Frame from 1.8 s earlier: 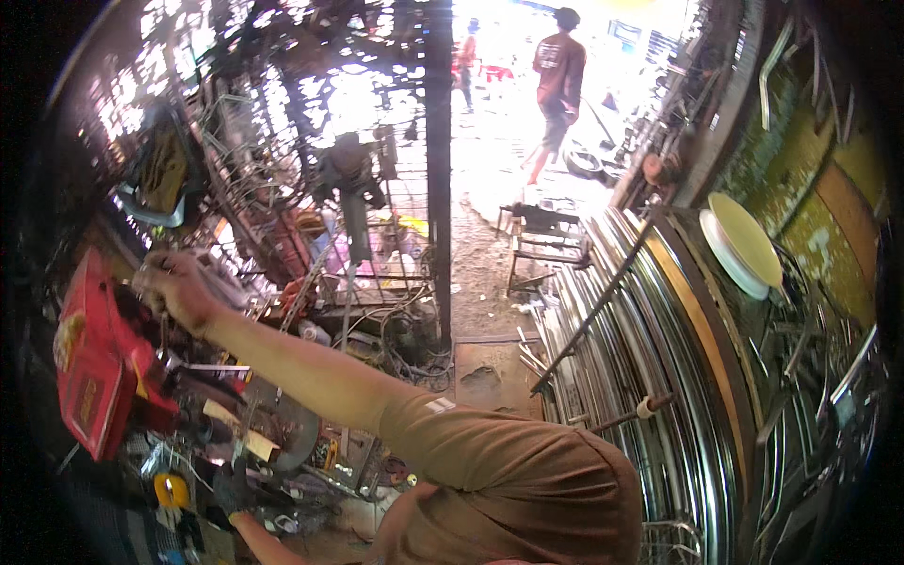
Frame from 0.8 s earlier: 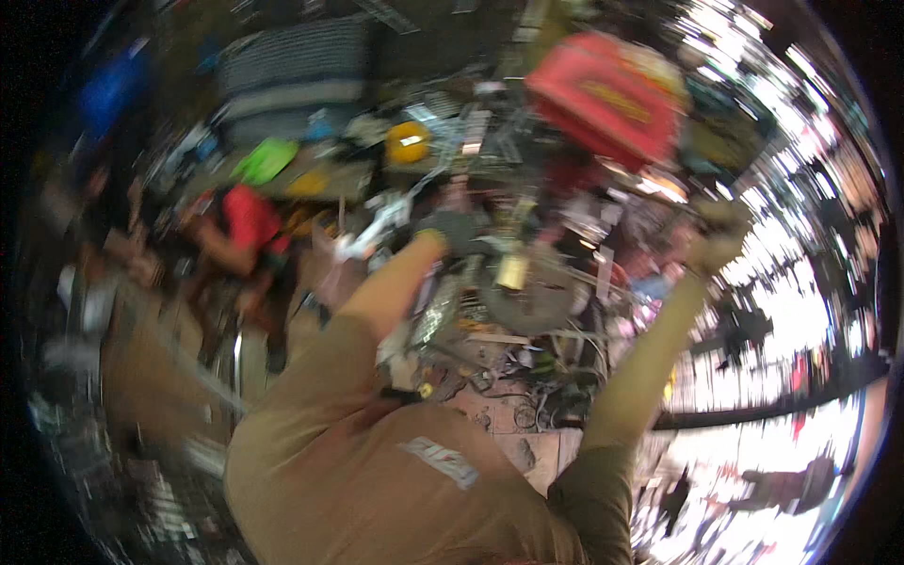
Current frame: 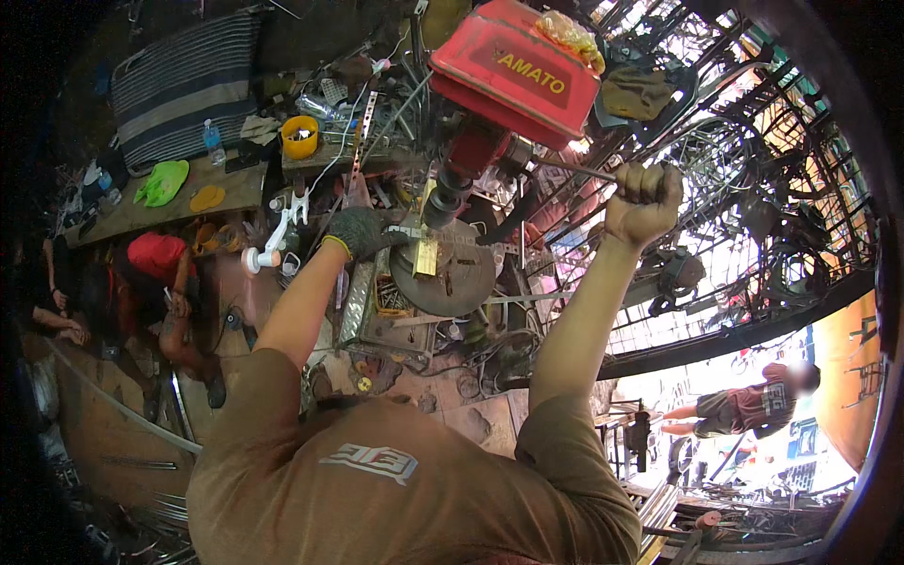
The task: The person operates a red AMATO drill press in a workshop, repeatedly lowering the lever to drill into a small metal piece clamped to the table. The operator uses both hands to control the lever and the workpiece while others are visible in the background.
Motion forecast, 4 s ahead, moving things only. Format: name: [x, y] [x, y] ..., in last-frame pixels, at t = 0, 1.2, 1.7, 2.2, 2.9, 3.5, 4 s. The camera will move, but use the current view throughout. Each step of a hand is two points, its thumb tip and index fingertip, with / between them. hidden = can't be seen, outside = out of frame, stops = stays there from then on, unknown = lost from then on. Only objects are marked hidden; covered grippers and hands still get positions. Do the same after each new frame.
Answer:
right hand: [673, 171]/[658, 198] [671, 130]/[661, 148] [681, 176]/[661, 202] [679, 182]/[662, 207] stops

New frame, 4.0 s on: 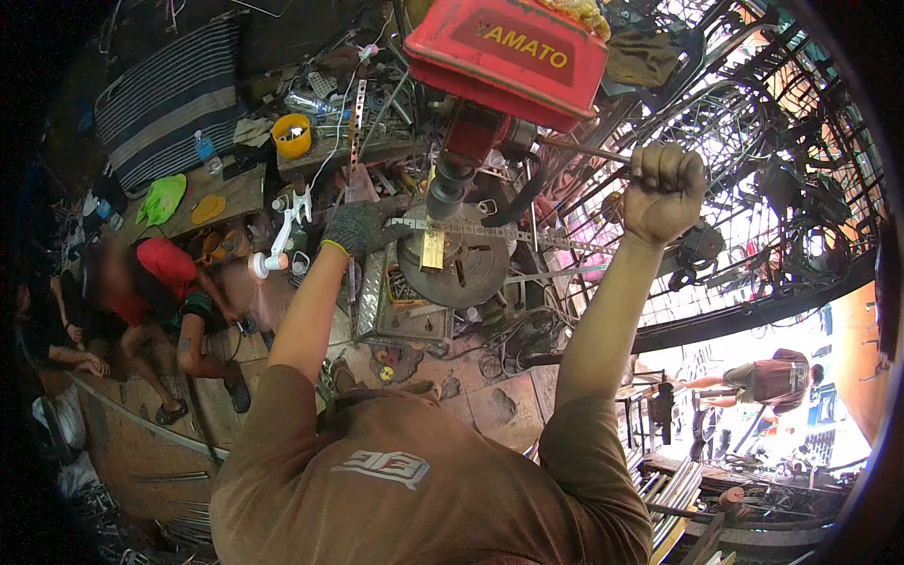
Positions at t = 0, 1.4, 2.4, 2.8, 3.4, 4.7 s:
perforated metal strip: [487, 232] [487, 231] [491, 226] [488, 231] [439, 223] [445, 223]
drill press feed lever: [586, 150] [585, 156] [589, 152] [591, 151] [636, 177] [616, 143]
left hand: [409, 235]/[404, 204] [408, 232]/[400, 208] [410, 236]/[398, 210] [408, 235]/[403, 208] [388, 227]/[375, 212] [381, 226]/[372, 221]
right hand: [703, 163]/[680, 190] [700, 165]/[677, 191] [695, 149]/[677, 178] [693, 159]/[673, 189] [646, 135]/[634, 157] [659, 78]/[634, 77]

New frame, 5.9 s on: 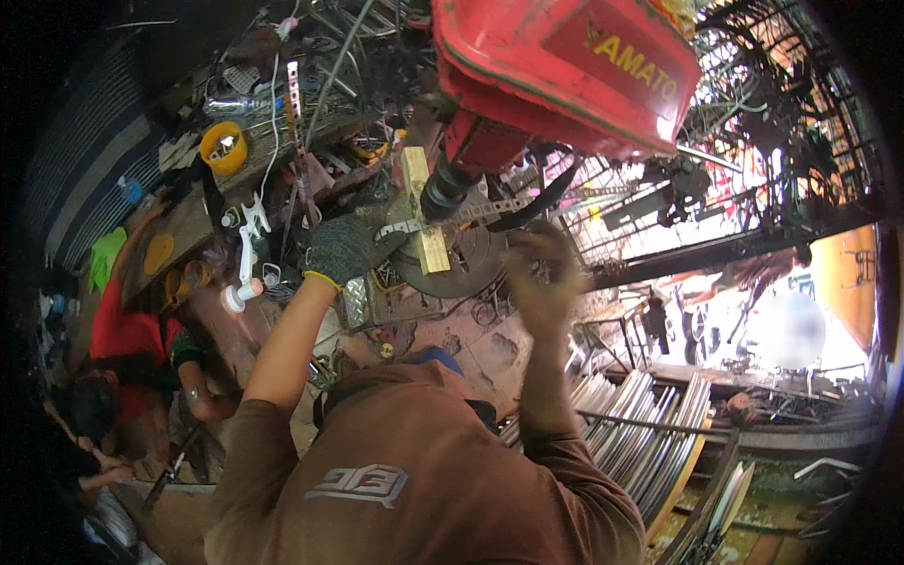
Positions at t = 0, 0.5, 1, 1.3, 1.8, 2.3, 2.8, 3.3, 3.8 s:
perforated metal strip: [480, 212] [449, 209] [478, 174] [485, 187] [435, 203] [486, 196] [479, 208] [478, 234] [477, 248]
drill press feed lever: [703, 157] [660, 157] [627, 165] [629, 173] [547, 51] [575, 44] [614, 36] hidden hidden
left hand: [405, 238]/[381, 227] [380, 235]/[358, 223] [378, 238]/[357, 231] [375, 240]/[359, 229] [361, 240]/[353, 223] [397, 238]/[367, 236] [400, 243]/[372, 228] [372, 273]/[342, 262] [390, 335]/[364, 337]
right hand: [505, 253]/[533, 227] [723, 148]/[729, 128] [711, 184]/[681, 199] [705, 190]/[679, 200] outside outside/[629, 3] outside/[622, 1] outside outside

